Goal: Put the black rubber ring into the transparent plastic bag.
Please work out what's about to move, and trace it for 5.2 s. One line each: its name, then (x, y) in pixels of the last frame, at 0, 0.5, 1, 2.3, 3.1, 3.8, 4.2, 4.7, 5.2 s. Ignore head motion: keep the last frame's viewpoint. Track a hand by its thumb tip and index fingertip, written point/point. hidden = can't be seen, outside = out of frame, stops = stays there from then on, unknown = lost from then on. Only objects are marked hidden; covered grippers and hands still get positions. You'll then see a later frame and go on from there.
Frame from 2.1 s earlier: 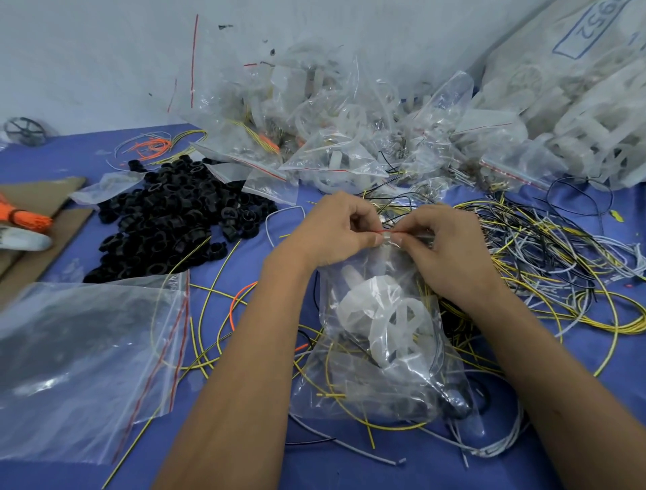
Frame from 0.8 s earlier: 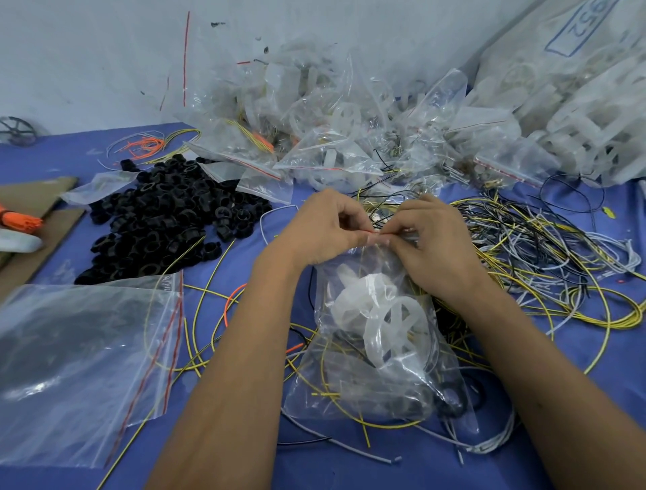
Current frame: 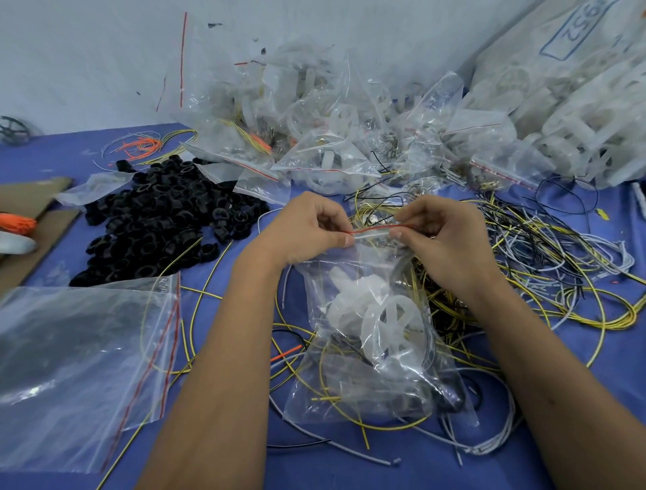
left hand: (349, 243)/(350, 238) (363, 238)/(362, 235) (356, 244)/(356, 239) (351, 246)/(349, 239) (350, 239)/(339, 238) (355, 235)/(356, 229) stops
right hand: (391, 233)/(396, 221) (392, 234)/(389, 223) (380, 243)/(378, 239) (365, 239)/(368, 242) (368, 237)/(364, 215) (367, 237)/(371, 216) (370, 233)/(377, 206) (364, 232)/(374, 207) (362, 236)/(378, 213)

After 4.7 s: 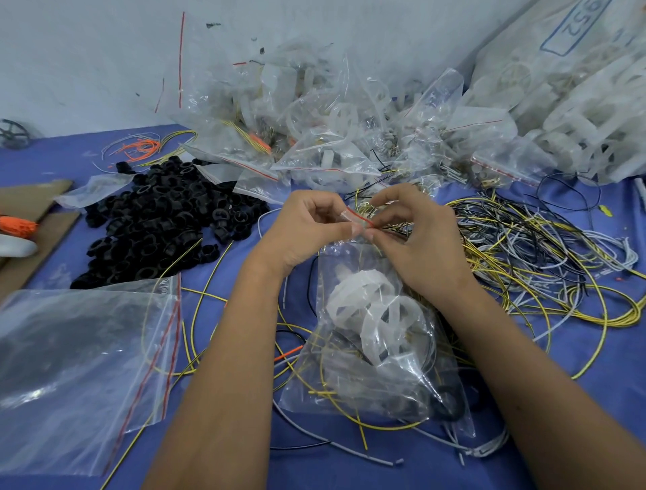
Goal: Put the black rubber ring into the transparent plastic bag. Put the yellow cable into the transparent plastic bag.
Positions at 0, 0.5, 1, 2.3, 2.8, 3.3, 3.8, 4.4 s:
clear zip bag of white plastic wheels: (372, 325) (372, 325) (373, 325) (374, 317) (367, 287) (320, 212) (322, 72) (308, 76)
left hand: (358, 233)/(356, 229) (356, 234)/(353, 229) (353, 233)/(349, 228) (349, 209)/(346, 213) (348, 219)/(354, 229) (284, 171)/(294, 177) (260, 80)/(277, 93) (200, 136)/(222, 143)
right hand: (364, 231)/(375, 206) (363, 235)/(379, 211) (369, 235)/(381, 214) (366, 228)/(374, 214) (393, 202)/(407, 224) (331, 268)/(337, 228) (333, 90)/(337, 92) (264, 188)/(257, 190)

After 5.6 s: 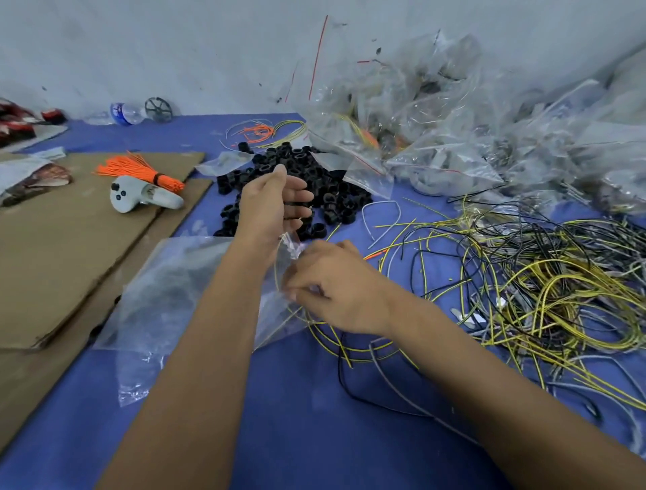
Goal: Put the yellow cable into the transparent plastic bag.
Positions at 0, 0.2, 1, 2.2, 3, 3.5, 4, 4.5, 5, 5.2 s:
transparent zip bag with red seal: (192, 298) (256, 266) (376, 278) (382, 294) (358, 269) (357, 259) (370, 254) (372, 258) (354, 276) (354, 276)
left hand: (280, 168)/(305, 191) (287, 138)/(324, 191) (327, 188)/(308, 201) (431, 231)/(428, 240) (436, 216)/(427, 218) (425, 192)/(421, 218) (318, 200)/(345, 215) (320, 201)/(334, 224) (295, 210)/(311, 228) (301, 202)/(316, 222)
right hand: (288, 288)/(301, 299) (341, 215)/(341, 235) (465, 224)/(472, 240) (457, 231)/(466, 228) (412, 275)/(430, 258) (435, 260)/(428, 259) (446, 217)/(422, 243) (454, 217)/(441, 230) (364, 213)/(346, 204) (362, 222)/(344, 219)

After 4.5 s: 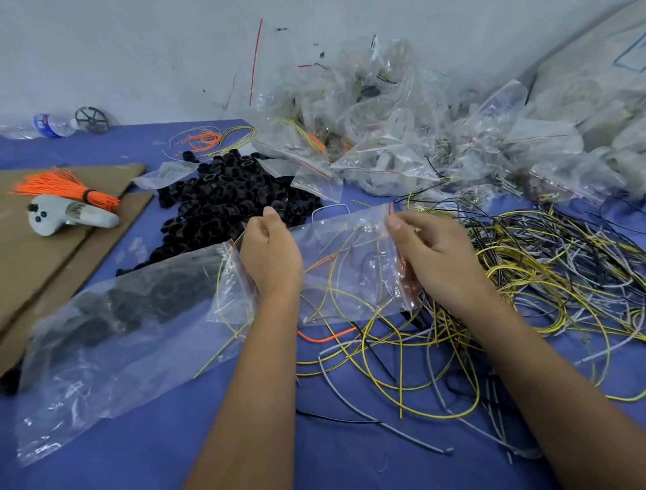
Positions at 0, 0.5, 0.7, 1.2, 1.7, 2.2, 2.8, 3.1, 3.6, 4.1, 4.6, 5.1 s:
transparent zip bag with red seal: (315, 265) (298, 285) (298, 285) (298, 285) (305, 284) (323, 271) (321, 268) (329, 267) (325, 264) (331, 265) (344, 270) (344, 270)
black rubber ring: hidden (298, 217) (297, 219) (402, 202) (396, 219) (357, 248) (317, 278) stops
looped yellow cable: hidden hidden hidden hidden hidden hidden hidden hidden (490, 281) (477, 253) (473, 239) (463, 209)
left hand: (261, 210)/(280, 232) (236, 221)/(255, 238) (241, 212)/(259, 232) (400, 224)/(362, 241) (374, 227)/(370, 234) (413, 219)/(406, 222) (399, 220)/(394, 225) (396, 223)/(389, 231) (382, 242)/(380, 243) (389, 241)/(389, 245) (450, 245)/(447, 251) (433, 229)/(432, 233)
right hand: (390, 217)/(381, 231) (311, 218)/(293, 210) (310, 228)/(292, 225) (399, 207)/(405, 200) (407, 218)/(393, 214) (394, 267)/(375, 254) (397, 254)/(380, 255) (458, 206)/(445, 207) (498, 271)/(477, 266) (490, 234)/(483, 228) (463, 240)/(461, 227) (498, 200)/(491, 219)

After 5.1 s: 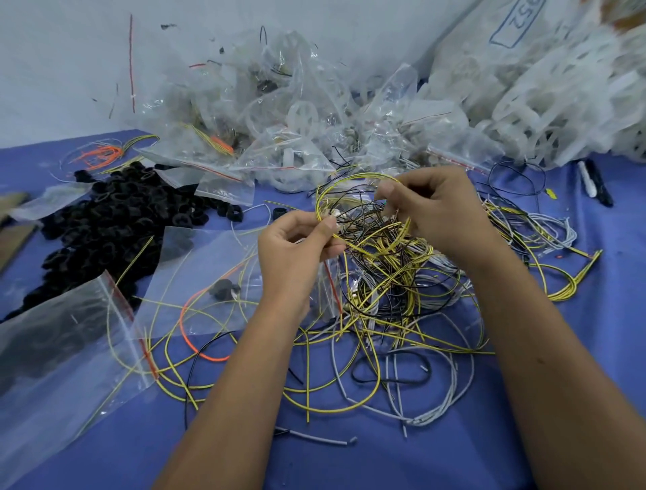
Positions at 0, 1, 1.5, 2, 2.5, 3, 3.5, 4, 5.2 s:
transparent zip bag with red seal: (234, 281) (234, 281) (234, 281) (226, 272) (247, 249) (242, 255) (249, 259) (229, 271) (240, 263)
black rubber ring: (222, 290) (222, 290) (222, 290) (222, 290) (244, 267) (243, 268) (228, 287) (185, 324) (171, 300)
looped yellow cable: (353, 197) (325, 191) (301, 189) (329, 226) (333, 224) (313, 226) (245, 248) (193, 282) (207, 271)
left hand: (331, 221)/(329, 225) (353, 231)/(352, 224) (341, 221)/(321, 220) (283, 218)/(281, 227) (329, 209)/(323, 225) (309, 208)/(307, 226) (344, 216)/(338, 232) (324, 205)/(321, 225) (326, 225)/(321, 235)
right hand: (381, 184)/(381, 204) (364, 173)/(344, 205) (350, 203)/(346, 201) (381, 222)/(377, 226) (333, 227)/(321, 240) (331, 228)/(317, 227) (335, 251)/(330, 255) (284, 206)/(286, 235) (377, 230)/(407, 238)

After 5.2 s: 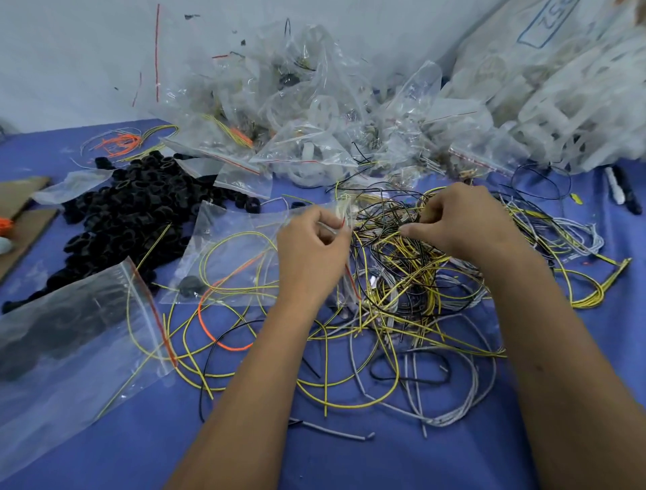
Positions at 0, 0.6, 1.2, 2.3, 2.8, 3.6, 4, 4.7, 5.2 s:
thin black cable: (389, 217) (375, 205) (383, 213) (396, 182) (400, 169) (336, 129) (352, 224) (355, 161) (357, 162)
left hand: (347, 221)/(341, 231) (338, 222)/(336, 226) (352, 236)/(347, 240) (375, 202)/(367, 208) (378, 190)/(372, 197) (323, 147)/(330, 145) (351, 220)/(345, 218) (331, 150)/(333, 154) (328, 180)/(333, 195)
right hand: (398, 229)/(428, 238) (381, 197)/(389, 208) (415, 181)/(414, 216) (405, 190)/(413, 192) (414, 173)/(426, 178) (431, 179)/(430, 193) (378, 184)/(361, 165) (376, 159)/(332, 199) (375, 175)/(362, 193)

